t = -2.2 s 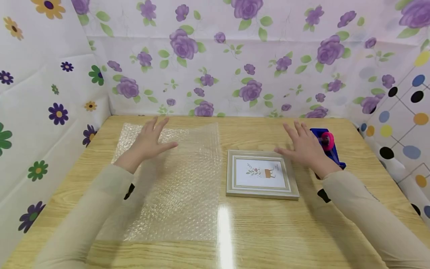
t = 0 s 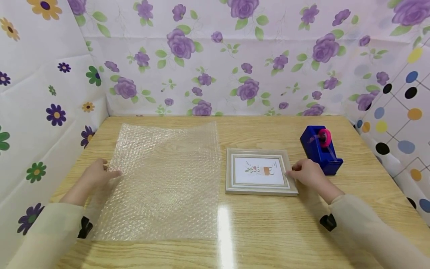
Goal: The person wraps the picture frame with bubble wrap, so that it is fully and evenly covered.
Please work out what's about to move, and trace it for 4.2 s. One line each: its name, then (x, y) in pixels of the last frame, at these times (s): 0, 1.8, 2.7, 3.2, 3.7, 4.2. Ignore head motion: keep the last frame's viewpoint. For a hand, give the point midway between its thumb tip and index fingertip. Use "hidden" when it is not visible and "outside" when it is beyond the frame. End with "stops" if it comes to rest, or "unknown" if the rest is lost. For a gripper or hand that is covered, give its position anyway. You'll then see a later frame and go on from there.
picture frame with deer print: (260, 171) (264, 170) (269, 169) (270, 160) (270, 156) (269, 153)
clear bubble wrap sheet: (164, 175) (164, 176) (166, 176) (173, 176) (182, 174) (197, 173)
left hand: (113, 166) (107, 173) (109, 174) (117, 175) (128, 178) (147, 182)
right hand: (285, 172) (287, 165) (294, 165) (298, 160) (298, 159) (297, 157)

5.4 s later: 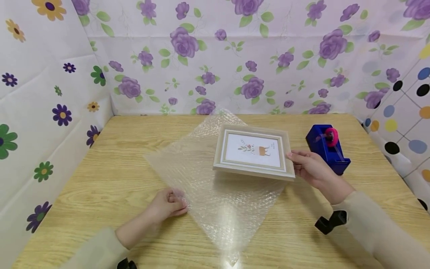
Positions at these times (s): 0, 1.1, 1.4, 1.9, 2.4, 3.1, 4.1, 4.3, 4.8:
picture frame with deer print: (253, 150) (236, 159) (234, 162) (234, 164) (236, 165) stops
clear bubble wrap sheet: (226, 172) (234, 175) stops
left hand: (183, 199) (193, 207) (193, 207) (192, 207) (193, 208) (179, 208) (193, 203) (195, 204) (198, 209)
right hand: (281, 153) (261, 157) (259, 160) (259, 163) (261, 165) (264, 165) (269, 203) (270, 212) (268, 214)

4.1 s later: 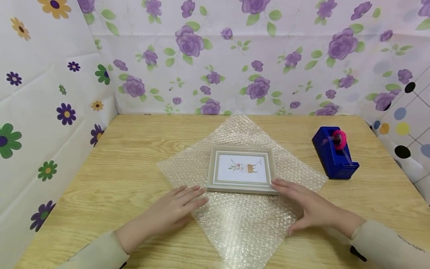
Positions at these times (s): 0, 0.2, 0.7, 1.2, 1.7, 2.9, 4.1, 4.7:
clear bubble wrap sheet: (241, 179) (241, 179) (240, 178) (241, 179) (242, 179) (242, 171) stops
left hand: (197, 205) (199, 206) (202, 211) (202, 216) (202, 217) (203, 186) (203, 180) (217, 178)
right hand: (275, 207) (275, 216) (273, 218) (273, 217) (276, 220) (277, 187) (272, 176) (266, 176)

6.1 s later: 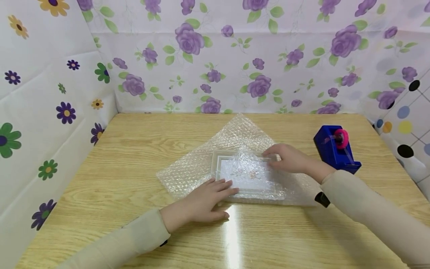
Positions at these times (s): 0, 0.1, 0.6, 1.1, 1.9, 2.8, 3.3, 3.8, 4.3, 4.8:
right hand: (261, 158) (261, 153) (259, 133) (256, 130) (249, 130) (251, 134) (252, 142) (252, 151) (252, 156) (252, 159)

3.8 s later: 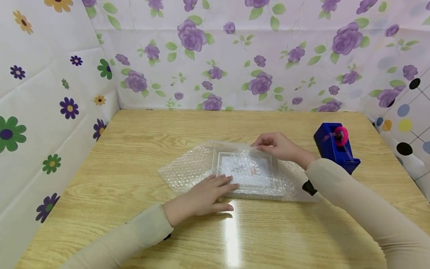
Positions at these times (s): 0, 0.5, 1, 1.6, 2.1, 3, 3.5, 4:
right hand: (252, 147) (252, 153) (252, 156) (253, 158) (253, 161) (252, 165) (252, 166) (249, 173)

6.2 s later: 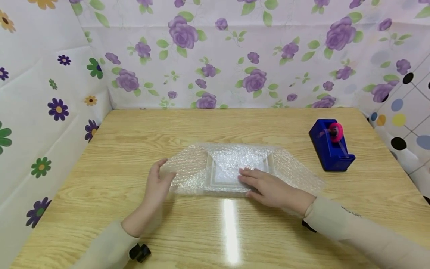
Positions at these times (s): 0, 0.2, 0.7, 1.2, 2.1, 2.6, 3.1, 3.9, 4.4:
left hand: (169, 164) (156, 163) (150, 169) (160, 175) (173, 179) (183, 182) (191, 181) (197, 178) (201, 180)

